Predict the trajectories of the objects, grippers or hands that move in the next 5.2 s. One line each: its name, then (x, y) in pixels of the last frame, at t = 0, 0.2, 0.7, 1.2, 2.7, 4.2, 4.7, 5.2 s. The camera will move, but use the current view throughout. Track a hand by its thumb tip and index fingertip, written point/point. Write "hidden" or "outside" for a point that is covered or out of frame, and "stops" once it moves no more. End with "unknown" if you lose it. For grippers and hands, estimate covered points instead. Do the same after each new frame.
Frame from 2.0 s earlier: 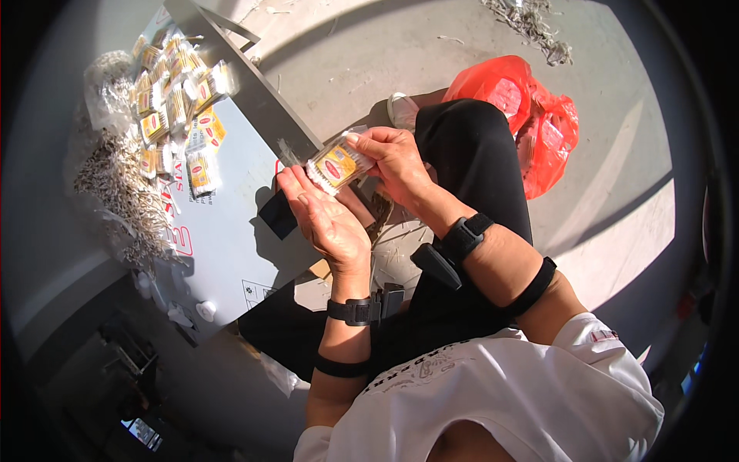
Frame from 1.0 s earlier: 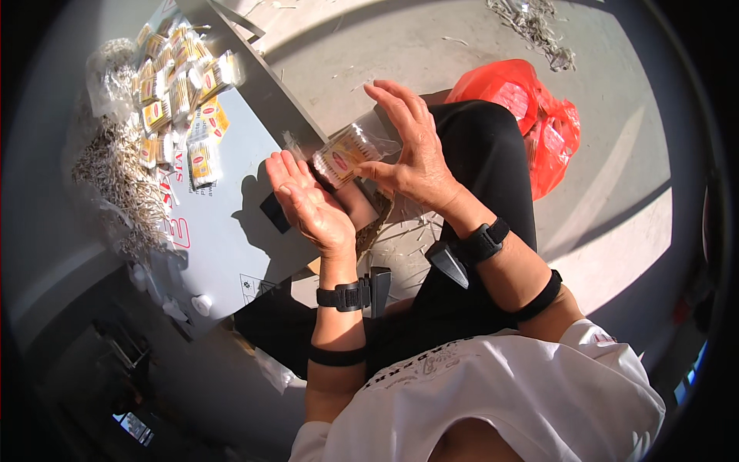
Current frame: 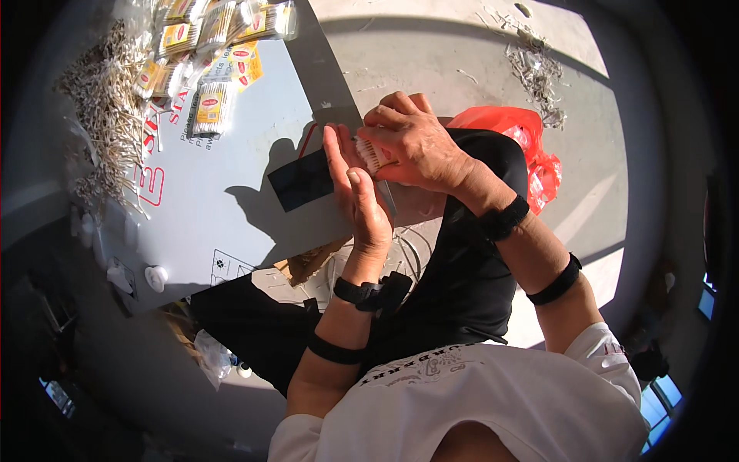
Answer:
left hand: (345, 173)/(328, 128) (350, 172)/(330, 126) (355, 162)/(341, 118) (357, 164)/(332, 136) (381, 193)/(352, 146) unknown
right hand: (380, 168)/(367, 138) (381, 166)/(366, 139) (383, 160)/(366, 139) (382, 166)/(359, 135) (380, 173)/(379, 129) (374, 155)/(383, 141) (375, 140)/(385, 135) (379, 155)/(387, 151)

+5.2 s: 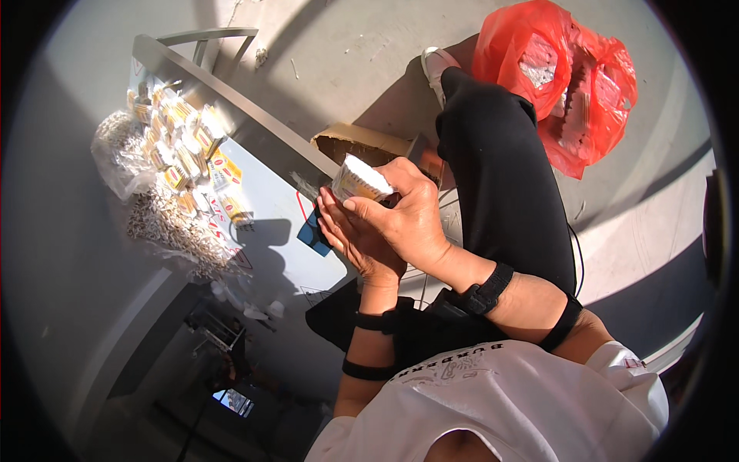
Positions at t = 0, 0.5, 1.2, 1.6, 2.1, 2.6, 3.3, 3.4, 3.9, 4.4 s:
clear packet of cotton swabs with yellow label: (359, 182) (358, 182) (353, 191) (342, 205) (353, 190) (357, 188) (362, 180) (361, 180) (359, 176) (366, 166)
right hand: (354, 199)/(364, 183) (352, 197)/(364, 194) (344, 208)/(347, 179) (336, 229)/(340, 186) (353, 174)/(339, 171) (354, 158)/(344, 170) (380, 153)/(367, 164) (366, 152)/(354, 148) (345, 155)/(366, 143) (347, 146)/(374, 139)

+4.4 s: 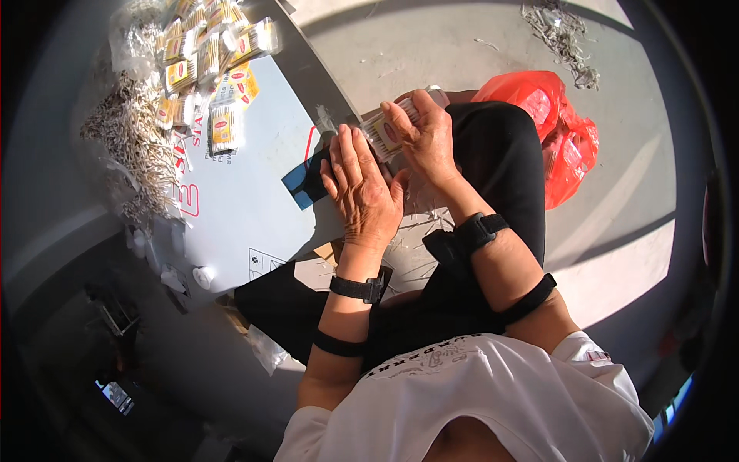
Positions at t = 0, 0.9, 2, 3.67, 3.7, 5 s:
clear packet of cotton swabs with yellow label: (387, 131) (392, 131) (388, 228) (332, 198) (332, 199) (337, 194)
left hand: (405, 170)/(355, 131) (410, 166)/(359, 129) (368, 249)/(368, 252) (320, 199)/(315, 197) (320, 199)/(314, 200) (314, 197)/(310, 200)
right hand: (384, 105)/(401, 113) (393, 89)/(402, 106) (340, 206)/(349, 215) (335, 196)/(338, 193) (336, 195)/(339, 193) (337, 198)/(338, 181)

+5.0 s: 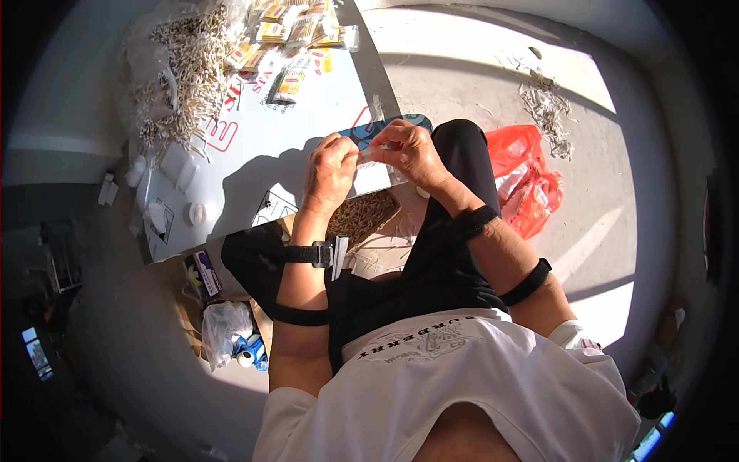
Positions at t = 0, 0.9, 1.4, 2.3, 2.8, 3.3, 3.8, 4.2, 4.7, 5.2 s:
clear packet of cotton swabs with yellow label: (372, 157) (358, 133) (357, 151) (356, 155) (357, 151) (368, 177) (369, 177) (364, 177) stops
left hand: (352, 155)/(350, 155) (344, 146)/(349, 145) (346, 184)/(352, 176) (341, 188)/(339, 161) (349, 171)/(354, 166) (348, 156)/(353, 155) (353, 152)/(354, 151) (355, 150)/(349, 155) (337, 161)/(333, 169) (349, 153)/(348, 157)
right hand: (371, 159)/(376, 147) (370, 146)/(373, 135) (377, 176)/(375, 170) (375, 179)/(377, 174) (372, 168)/(379, 161) (364, 152)/(367, 149) (362, 154)/(365, 148) (356, 154)/(359, 149) (365, 155)/(368, 154) (362, 153)/(365, 151)

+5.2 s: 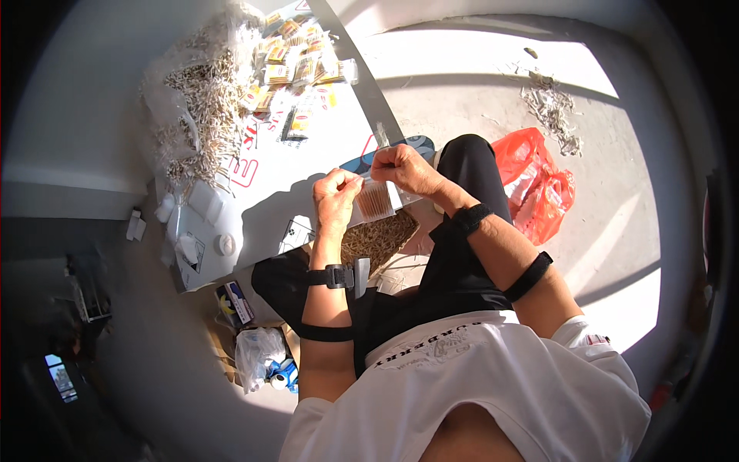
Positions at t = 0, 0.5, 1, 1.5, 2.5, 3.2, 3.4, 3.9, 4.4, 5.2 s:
clear packet of cotton swabs with yellow label: (374, 200) (373, 194) (364, 176) (364, 181) (364, 173) (363, 179) (365, 182) (368, 184) (371, 184) (371, 190)
left hand: (361, 179)/(361, 182) (353, 179)/(352, 181) (357, 196)/(358, 199) (340, 211)/(339, 206) (387, 210)/(371, 178) (358, 204)/(358, 209) (364, 205)/(363, 208) (369, 202)/(374, 202) (364, 204)/(358, 213) (353, 215)/(355, 221)
right hand: (373, 178)/(375, 175) (374, 179)/(371, 172) (387, 189)/(389, 188) (403, 187)/(403, 185) (402, 193)/(403, 194) (384, 193)/(385, 200) (385, 197)/(386, 202) (381, 199)/(381, 205) (384, 194)/(385, 200) (394, 204)/(393, 207)

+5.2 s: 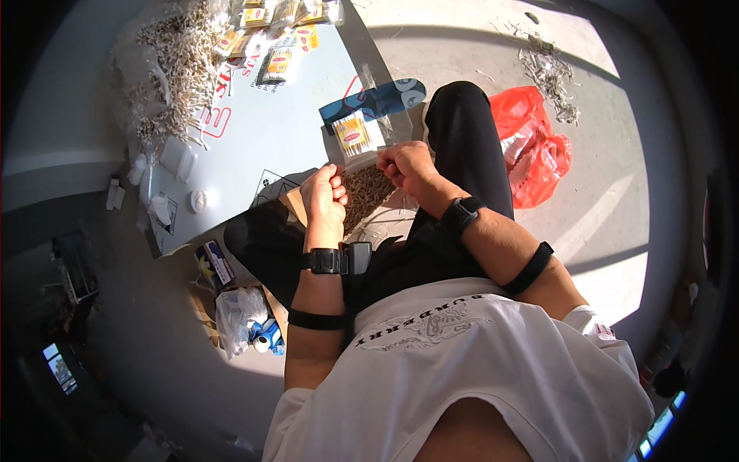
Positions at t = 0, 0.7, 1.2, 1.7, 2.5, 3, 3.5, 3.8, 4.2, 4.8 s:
clear packet of cotton swabs with yellow label: (353, 136) (350, 148) (363, 153) (363, 148) (346, 158) (339, 163) (337, 164) (339, 160) (353, 154) (358, 153)
left hand: (333, 164)/(335, 171) (340, 162)/(336, 163) (347, 173)/(341, 176) (335, 161)/(326, 158) (319, 155)/(316, 153) (316, 152)/(321, 148) (320, 158)/(318, 146) (323, 159)/(321, 147) (334, 161)/(333, 148) (341, 161)/(336, 147)
right hand: (379, 152)/(378, 155) (381, 158)/(378, 166) (387, 137)/(380, 130) (388, 143)/(382, 126) (355, 179)/(343, 139) (343, 198)/(330, 150) (342, 188)/(334, 148) (343, 184)/(338, 147) (347, 177)/(354, 138) (352, 171)/(357, 139)

